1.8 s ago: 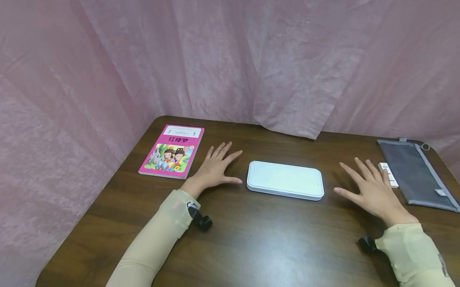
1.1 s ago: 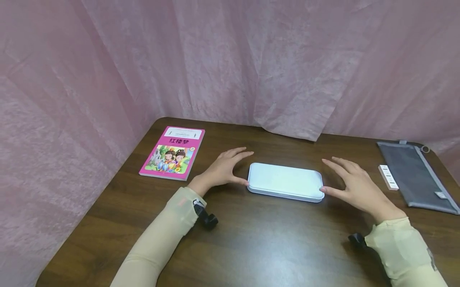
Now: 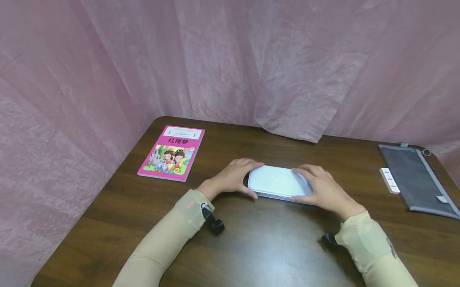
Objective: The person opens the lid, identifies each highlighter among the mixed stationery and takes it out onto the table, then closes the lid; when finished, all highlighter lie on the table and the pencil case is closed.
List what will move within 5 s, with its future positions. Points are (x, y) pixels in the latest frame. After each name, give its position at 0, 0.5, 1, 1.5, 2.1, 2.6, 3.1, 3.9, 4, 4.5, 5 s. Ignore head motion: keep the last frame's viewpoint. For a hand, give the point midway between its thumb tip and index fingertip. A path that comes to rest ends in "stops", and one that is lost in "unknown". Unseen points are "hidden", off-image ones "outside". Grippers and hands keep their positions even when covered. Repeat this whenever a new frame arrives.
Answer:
right hand: (289, 183) (289, 184) (290, 184) (289, 185) (289, 185) (291, 183) (294, 182) (303, 171) (305, 170) (313, 161) (314, 159)

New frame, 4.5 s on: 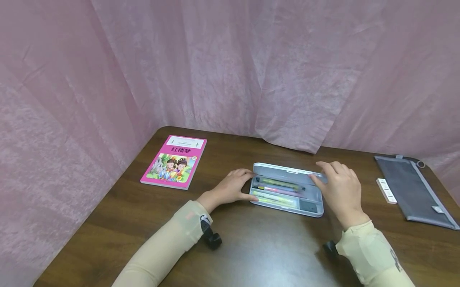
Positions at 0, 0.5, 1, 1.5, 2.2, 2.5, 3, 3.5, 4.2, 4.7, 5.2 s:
right hand: (312, 169) (313, 167) (312, 160) (309, 160) (304, 165) unknown

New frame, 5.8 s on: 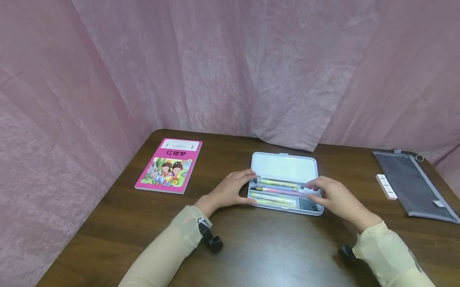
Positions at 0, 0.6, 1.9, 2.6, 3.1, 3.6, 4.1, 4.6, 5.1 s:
pink highlighter: (281, 191) (281, 191) (295, 189) (321, 189) (337, 190) (343, 191) stops
right hand: (304, 192) (297, 194) (309, 194) (336, 195) (351, 196) (357, 199) stops

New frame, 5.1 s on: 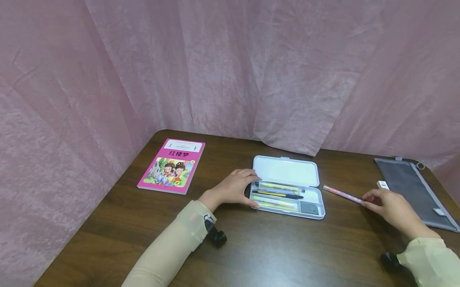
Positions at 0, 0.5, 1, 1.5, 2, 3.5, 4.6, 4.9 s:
blue highlighter: (281, 191) (281, 191) (281, 191) (281, 191) (281, 191) (290, 184) (327, 188) (335, 190)
right hand: (359, 202) (358, 190) (340, 182) (305, 183) (287, 191) (302, 188) (340, 194) (348, 198)

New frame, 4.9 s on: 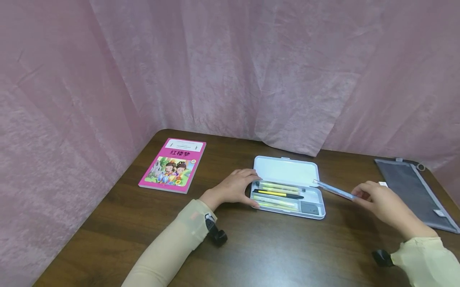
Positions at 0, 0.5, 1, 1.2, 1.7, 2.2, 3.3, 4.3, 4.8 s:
blue highlighter: (336, 191) (342, 198) (343, 199) (342, 199) (343, 198) (347, 201) stops
right hand: (349, 198) (356, 206) (356, 208) (356, 208) (357, 208) (356, 198) (307, 182) (285, 190) (284, 190)

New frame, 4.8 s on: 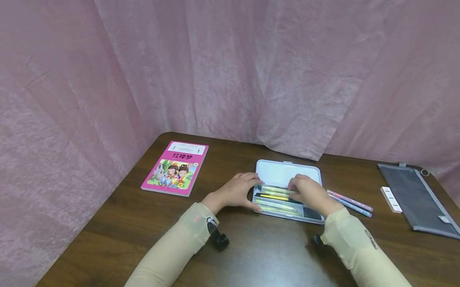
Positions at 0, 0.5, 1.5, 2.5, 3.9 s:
yellow highlighter: (282, 194) (281, 193) (290, 187) (313, 185) (345, 206)
right hand: (286, 194) (287, 195) (297, 190) (324, 190) (355, 214)

